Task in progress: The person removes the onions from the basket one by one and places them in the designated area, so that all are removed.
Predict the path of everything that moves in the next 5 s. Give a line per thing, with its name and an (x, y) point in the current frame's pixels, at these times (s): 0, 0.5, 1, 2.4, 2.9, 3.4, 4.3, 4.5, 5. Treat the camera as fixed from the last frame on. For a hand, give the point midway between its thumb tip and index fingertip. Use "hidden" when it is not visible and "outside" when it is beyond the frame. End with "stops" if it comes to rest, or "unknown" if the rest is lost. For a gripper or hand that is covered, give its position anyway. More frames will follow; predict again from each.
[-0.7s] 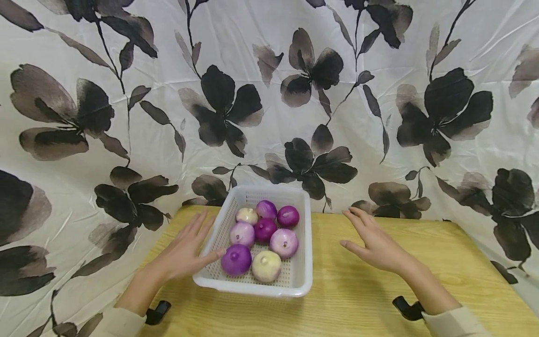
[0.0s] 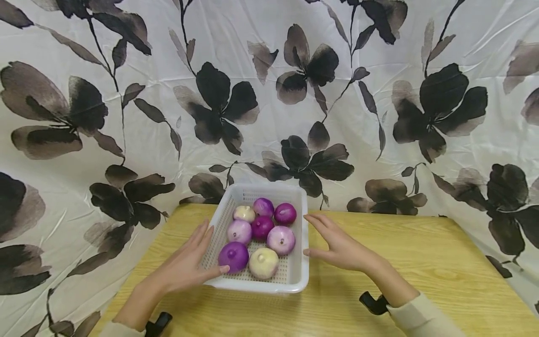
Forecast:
large cream-topped onion: (264, 263) (264, 263) (264, 264) (270, 249) (288, 237) (302, 229) (323, 219) stops
right hand: (295, 232) (279, 243) (258, 257) (258, 248) (276, 236) (289, 228) (311, 218) (316, 215) (317, 215)

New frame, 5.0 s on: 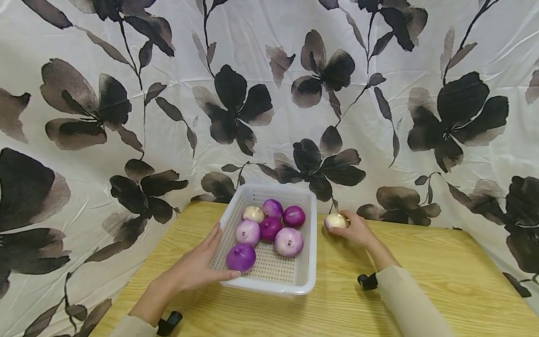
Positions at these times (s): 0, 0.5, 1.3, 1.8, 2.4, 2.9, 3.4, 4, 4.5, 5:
right hand: (326, 219) (325, 219) (326, 219) (331, 219) (329, 224) (305, 229) (275, 243) (245, 245) (239, 249) (234, 256)

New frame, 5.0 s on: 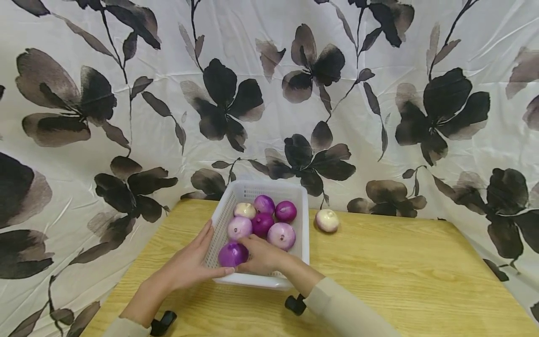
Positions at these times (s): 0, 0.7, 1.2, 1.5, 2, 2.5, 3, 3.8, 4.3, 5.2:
large bright purple onion: (233, 255) (229, 262) (228, 262) (232, 253) (244, 237) (266, 230) (283, 228) (313, 225) (328, 223) (351, 222)
right hand: (227, 253) (223, 259) (222, 258) (225, 248) (237, 233) (258, 227) (276, 224) (301, 223) (318, 222) (342, 220)

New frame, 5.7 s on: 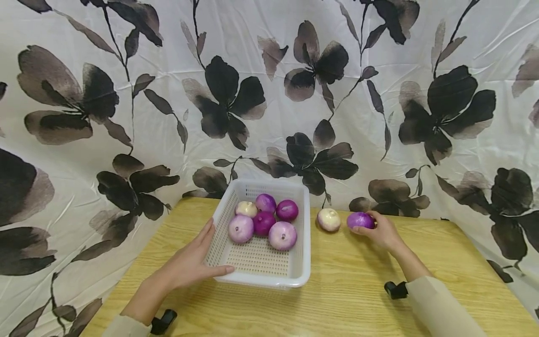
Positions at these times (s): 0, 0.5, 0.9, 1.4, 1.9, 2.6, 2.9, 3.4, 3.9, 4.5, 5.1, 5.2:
right hand: (351, 220) (353, 218) (351, 218) (354, 218) (356, 219) (357, 220) (347, 219) (326, 220) (301, 224) (277, 231) (268, 245) (267, 247)

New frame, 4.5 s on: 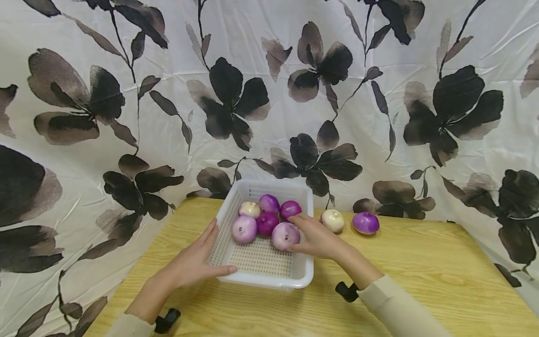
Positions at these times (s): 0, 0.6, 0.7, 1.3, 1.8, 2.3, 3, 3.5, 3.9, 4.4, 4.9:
large lilac and purple onion: (286, 237) (281, 243) (279, 244) (273, 245) (266, 249) (261, 251) (264, 241) (279, 231) (294, 228) (315, 225) (330, 227)
right hand: (280, 232) (271, 246) (270, 248) (262, 246) (254, 249) (250, 250) (253, 240) (268, 230) (282, 227) (302, 224) (317, 226)

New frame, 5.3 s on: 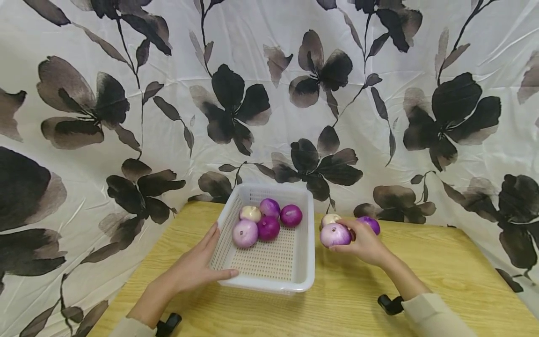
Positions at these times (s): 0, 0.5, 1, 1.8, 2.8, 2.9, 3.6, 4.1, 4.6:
large lilac and purple onion: (336, 236) (338, 241) (337, 247) stops
right hand: (323, 235) (326, 239) (329, 247) (328, 242) (332, 241) (333, 238) (315, 225) (286, 224) (269, 226)

